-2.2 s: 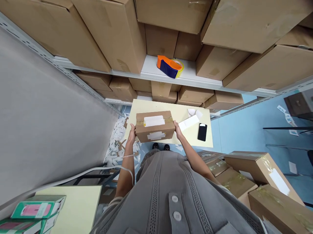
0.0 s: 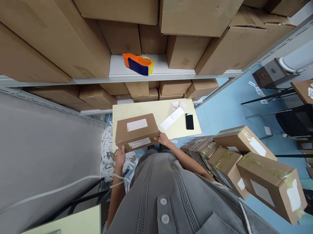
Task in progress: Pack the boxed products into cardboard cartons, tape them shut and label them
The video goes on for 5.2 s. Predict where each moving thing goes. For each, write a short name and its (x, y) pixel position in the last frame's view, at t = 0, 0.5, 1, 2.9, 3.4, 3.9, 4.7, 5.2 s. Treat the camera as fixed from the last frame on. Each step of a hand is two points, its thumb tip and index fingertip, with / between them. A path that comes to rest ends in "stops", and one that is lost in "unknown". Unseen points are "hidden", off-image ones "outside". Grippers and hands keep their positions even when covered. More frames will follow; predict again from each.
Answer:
strip of white labels: (172, 118) (172, 118) (174, 115) (174, 120) (174, 118) (181, 118) (178, 119) (179, 116)
right hand: (155, 139)/(154, 130) (159, 139)/(157, 129) (164, 129)/(167, 122) unknown

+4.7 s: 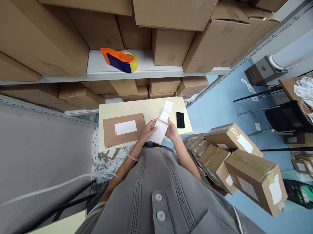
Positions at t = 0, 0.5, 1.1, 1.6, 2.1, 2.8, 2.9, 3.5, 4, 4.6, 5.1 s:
strip of white labels: (163, 119) (164, 116) (165, 116) (164, 117) (163, 115) (161, 117) (161, 116) (162, 115) (154, 122) stops
white adhesive label with yellow mark: (157, 135) (157, 133) (158, 133) (152, 131) (149, 134) (135, 130) (134, 131) (125, 135) (115, 138) (104, 111) (90, 118)
left hand: (159, 128)/(158, 119) (157, 125)/(157, 122) (157, 125)/(157, 124) (150, 125)/(152, 120) (149, 126)/(152, 124) (130, 123)/(130, 121) (128, 124)/(129, 122) (116, 131)/(116, 129) (101, 132)/(101, 131) (104, 121)/(106, 121) (100, 127)/(103, 123)
right hand: (167, 118)/(158, 124) (161, 121)/(159, 122) (162, 122)/(160, 122) (168, 118)/(168, 120) (152, 125)/(153, 126) (170, 116)/(170, 118) (171, 116)/(171, 117) (164, 113)/(163, 114) (145, 110)/(144, 107) (112, 123)/(102, 117) (103, 127)/(94, 126)

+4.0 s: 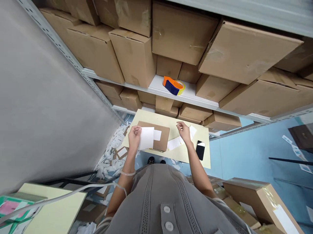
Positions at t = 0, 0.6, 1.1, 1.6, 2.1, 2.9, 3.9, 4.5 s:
white adhesive label with yellow mark: (147, 138) (158, 115) (150, 116) (142, 123) (148, 117) (156, 122) (135, 143) (144, 133)
white label backing paper: hidden hidden hidden hidden (136, 122) (86, 147) hidden hidden
left hand: (141, 129)/(140, 128) (156, 122)/(154, 122) (152, 125)/(153, 123) (146, 127)/(146, 127) (129, 129)/(130, 129) (75, 154)/(75, 153) (130, 139)/(129, 139) (134, 138)/(134, 135)
right hand: (177, 126)/(176, 123) (160, 125)/(155, 119) (155, 125)/(150, 122) (148, 123)/(146, 125) (158, 115)/(157, 118) (165, 120)/(166, 122) (139, 147)/(137, 148) (156, 127)/(153, 133)

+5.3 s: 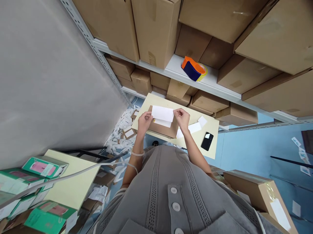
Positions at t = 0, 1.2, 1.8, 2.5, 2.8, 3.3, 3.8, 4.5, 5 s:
brown cardboard carton with white labels: (162, 124) (162, 124) (162, 124) (162, 124) (162, 124) (162, 124) (161, 122) (168, 124) (233, 167)
white adhesive label with yellow mark: (163, 114) (163, 120) (163, 120) (164, 120) (165, 121) (163, 120) (163, 121) (171, 122) (238, 169)
left hand: (152, 117)/(152, 114) (154, 122)/(150, 118) (153, 122)/(151, 118) (157, 122)/(158, 118) (160, 122)/(160, 115) (156, 121)/(154, 113) (144, 122)/(141, 118) (153, 119)/(153, 118) (215, 153)/(210, 149)
right hand: (175, 111)/(175, 114) (173, 119)/(171, 121) (172, 119)/(171, 120) (171, 122)/(175, 123) (169, 127)/(174, 126) (170, 125)/(175, 127) (175, 128)/(176, 129) (183, 134)/(184, 131) (258, 206)/(257, 197)

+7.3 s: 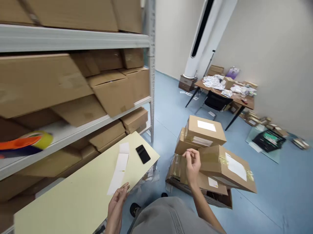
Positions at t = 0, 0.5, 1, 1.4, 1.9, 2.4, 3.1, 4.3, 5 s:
green and pink product box: hidden hidden hidden hidden hidden hidden hidden (101, 233) (100, 196)
left hand: (127, 187)/(128, 190) outside outside unknown
right hand: (189, 154)/(188, 152) (84, 165)/(85, 158) (56, 224)/(53, 216) unknown

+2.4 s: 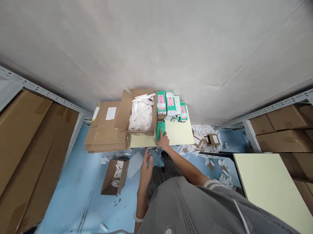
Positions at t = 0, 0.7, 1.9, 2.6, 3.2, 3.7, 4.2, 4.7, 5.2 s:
green and pink product box: (161, 130) (168, 152) (262, 216) (264, 203) (267, 204) stops
left hand: (151, 157)/(147, 150) (157, 156)/(159, 151) (274, 227)/(266, 214) (279, 216)/(271, 204) (284, 222)/(274, 207) (284, 221)/(275, 208) (286, 223)/(276, 209) (283, 221)/(273, 206) (286, 225)/(273, 207)
right hand: (156, 139)/(161, 130) (165, 157)/(178, 150) (283, 230)/(286, 232) outside outside outside outside outside outside

